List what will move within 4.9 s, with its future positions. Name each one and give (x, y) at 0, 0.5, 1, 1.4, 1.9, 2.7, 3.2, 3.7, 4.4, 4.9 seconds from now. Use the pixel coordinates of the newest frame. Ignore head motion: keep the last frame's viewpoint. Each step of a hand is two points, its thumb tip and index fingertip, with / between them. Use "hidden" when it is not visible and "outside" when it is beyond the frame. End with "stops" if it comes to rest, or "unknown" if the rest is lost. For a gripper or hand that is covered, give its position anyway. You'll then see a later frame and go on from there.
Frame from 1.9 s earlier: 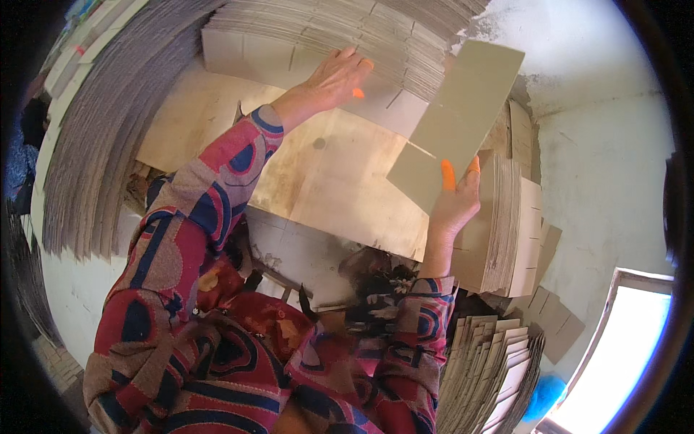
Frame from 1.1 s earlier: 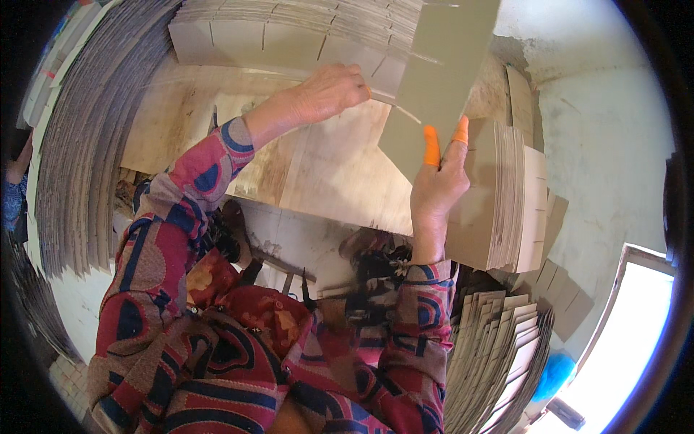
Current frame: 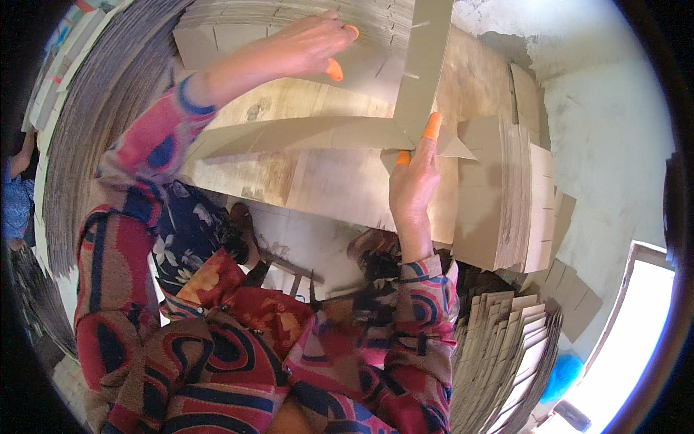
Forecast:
short slotted cardboard strip: (421, 71) (429, 73) (427, 75) (426, 79) (421, 83) (428, 85) (424, 94) (414, 101) (404, 101) (411, 107)
long slotted cardboard strip: (314, 133) (335, 145) (335, 146) (339, 152) (339, 159) (339, 159) (336, 159) (328, 164) (327, 169) (330, 177)
long slotted cardboard strip: (284, 49) (300, 50) (303, 55) (315, 73) (312, 89) (312, 85) (323, 103) (333, 113) (331, 123) (335, 127)
left hand: (329, 74)/(341, 38) (349, 56)/(356, 49) (364, 66)/(366, 63) (380, 81)/(384, 80) (366, 88)/(374, 85) (366, 93)/(376, 89) (375, 110)/(386, 102) (354, 61)/(359, 28) (345, 49)/(350, 43) (363, 47)/(365, 46)
right hand: (403, 150)/(440, 115) (408, 155)/(447, 119) (413, 167)/(448, 121) (413, 166)/(448, 126) (413, 173)/(445, 129) (407, 171)/(444, 130) (401, 172)/(432, 130) (404, 184)/(432, 138) (395, 187)/(424, 141) (400, 193)/(427, 148)

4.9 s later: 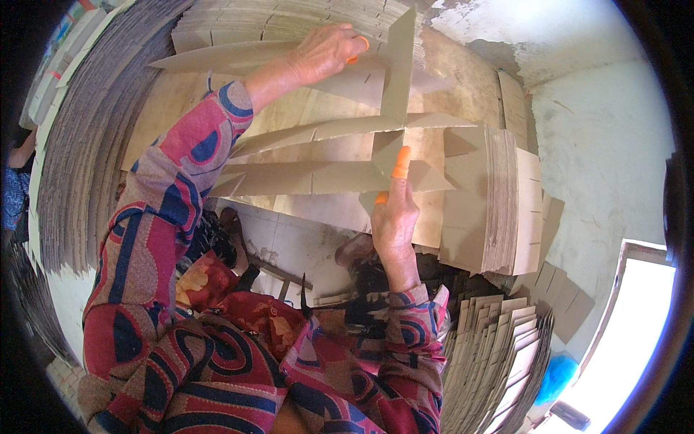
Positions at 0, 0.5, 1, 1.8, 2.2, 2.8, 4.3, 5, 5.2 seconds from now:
short slotted cardboard strip: (394, 111) (400, 131) (383, 162) stops
long slotted cardboard strip: (314, 178) (311, 199) (300, 196) (297, 195) (275, 193) (280, 193) (283, 186) (285, 190) (289, 194)
long slotted cardboard strip: (320, 130) (322, 147) (283, 131) stops
long slotted cardboard strip: (293, 60) (308, 79) (304, 100) (280, 88) stops
short slotted cardboard strip: (464, 200) (464, 200) (464, 200) (471, 187) (441, 180) (343, 166) (334, 155) (330, 177) (330, 177)
left hand: (348, 52)/(350, 51) (355, 78)/(358, 74) (324, 146)/(331, 106) (263, 196)/(256, 184) (271, 195)/(266, 185) (279, 199)/(272, 191) (284, 193)/(274, 186) (276, 193)/(277, 178) (267, 199)/(268, 172)
right hand: (384, 194)/(410, 149) (401, 223)/(418, 174) (419, 215)/(435, 187) (493, 219)/(499, 216) (467, 207)/(505, 183) (379, 201)/(387, 162) (366, 199)/(371, 160) (367, 197)/(365, 179) (476, 200)/(489, 189)

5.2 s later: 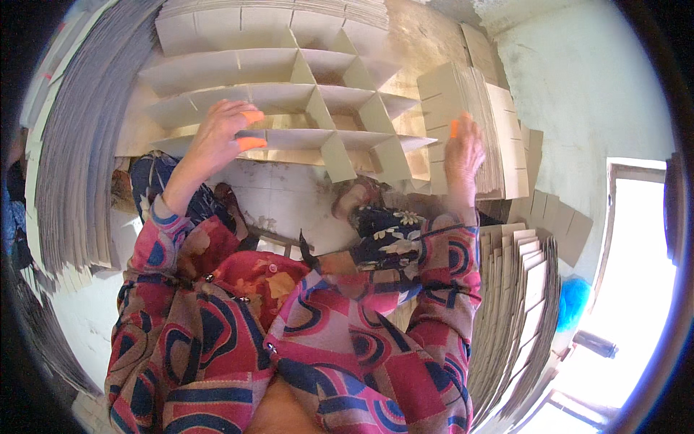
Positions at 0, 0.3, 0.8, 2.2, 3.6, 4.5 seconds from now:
long slotted cardboard strip: (280, 139) (278, 139) (274, 139) (261, 135) (264, 131) (293, 140)
short slotted cardboard strip: (438, 119) (440, 127) (485, 108) (247, 86) (254, 97) (244, 85)
left hand: (261, 144)/(259, 119) (238, 144)/(234, 122) (239, 144)/(234, 125) (241, 134)/(236, 132) (246, 127)/(245, 118) (209, 62)/(228, 42)
right hand: (455, 127)/(464, 115) (465, 151)/(473, 146) (486, 143)/(491, 147) (290, 98)/(289, 60) (286, 129)/(283, 97) (268, 136)/(261, 120)

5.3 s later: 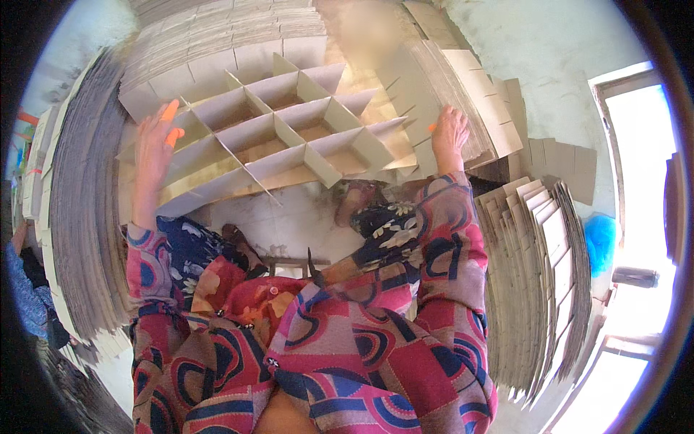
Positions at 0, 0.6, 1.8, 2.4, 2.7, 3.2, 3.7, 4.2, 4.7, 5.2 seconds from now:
long slotted cardboard strip: (271, 166) (271, 166) (247, 175) (246, 175) (245, 171) (239, 157) (127, 139) hidden hidden hidden
short slotted cardboard strip: (414, 111) (436, 85) (169, 153) (188, 172) (186, 164) hidden hidden hidden hidden hidden
left hand: (173, 133)/(177, 104) (173, 183)/(169, 166) (196, 194)/(193, 191) (195, 187)/(194, 187) (202, 190)/(192, 169) (207, 150)/(205, 112) (142, 157)/(131, 133) (60, 216)/(34, 205) outside/(150, 432) (234, 395)/(225, 380)
right hand: (439, 123)/(447, 112) (467, 106)/(472, 104) (191, 146)/(175, 118) (200, 169)/(195, 164) (209, 124)/(213, 107) (267, 148)/(268, 123) (281, 108)/(276, 81) (392, 113)/(398, 91) (415, 129)/(425, 119) (428, 149)/(435, 140)

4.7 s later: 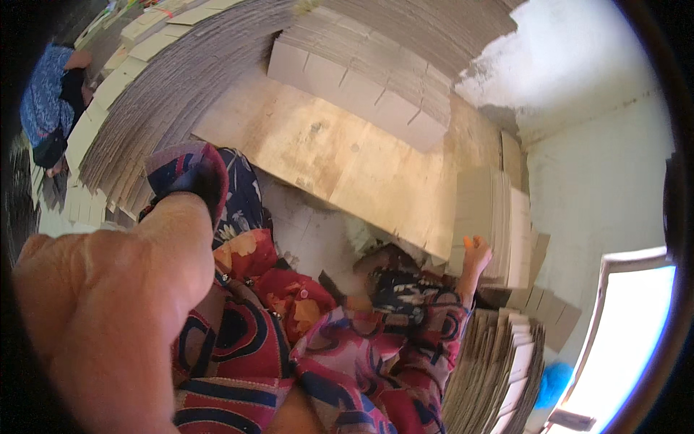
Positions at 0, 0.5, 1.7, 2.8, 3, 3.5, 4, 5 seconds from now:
left hand: (259, 368)/(282, 342) (328, 341)/(361, 319) (335, 302)/(358, 282) (347, 300)/(367, 284) (349, 296)/(368, 281) (342, 294)/(362, 279) (336, 303)/(357, 291) (318, 327)/(340, 323)
right hand: (466, 238)/(476, 235) (466, 258)/(474, 254) (447, 236)/(456, 230) (390, 212)/(417, 190) (397, 209)/(422, 192) (405, 200)/(425, 186) (420, 196)/(435, 187) (551, 274)/(579, 275)

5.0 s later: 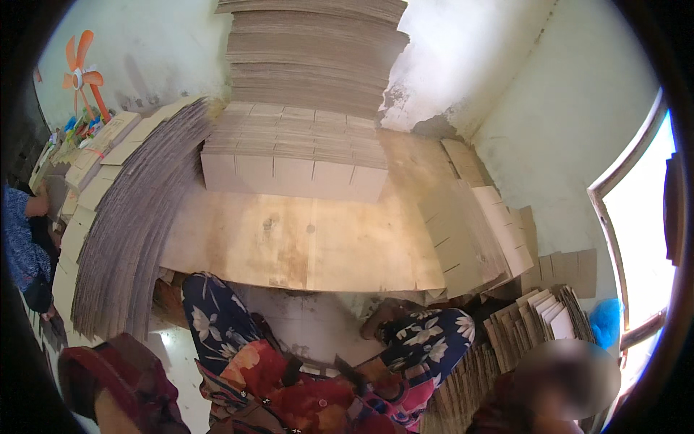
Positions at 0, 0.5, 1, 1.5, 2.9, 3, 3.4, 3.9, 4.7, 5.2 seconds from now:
short slotted cardboard strip: (452, 241) (452, 241) (452, 241) (458, 208) (402, 170) (398, 166) (403, 156) (393, 160) (381, 167) (379, 162)
long slotted cardboard strip: (293, 178) (293, 178) (293, 178) (293, 178) (293, 178) (284, 176) (303, 181) (307, 202) (336, 234) (340, 229)
long slotted cardboard strip: hidden hidden hidden hidden hidden hidden (308, 144) (308, 144) (308, 144) (297, 158)
left hand: (325, 419)/(339, 412) (333, 395)/(344, 384) (344, 349)/(349, 342) (322, 304)/(324, 292) (329, 175)/(329, 160) (326, 175)/(327, 163) (324, 184)/(327, 181) (346, 213)/(350, 207) (333, 184)/(332, 159) (328, 175)/(331, 169)
right hand: (534, 262)/(564, 244) (473, 248)/(492, 234) (465, 252)/(471, 246) (468, 234)/(469, 227) (405, 212)/(428, 189) (401, 210)/(424, 189) (399, 207)/(424, 186) (393, 214)/(415, 189) (389, 232)/(402, 200) (385, 226)/(400, 195)

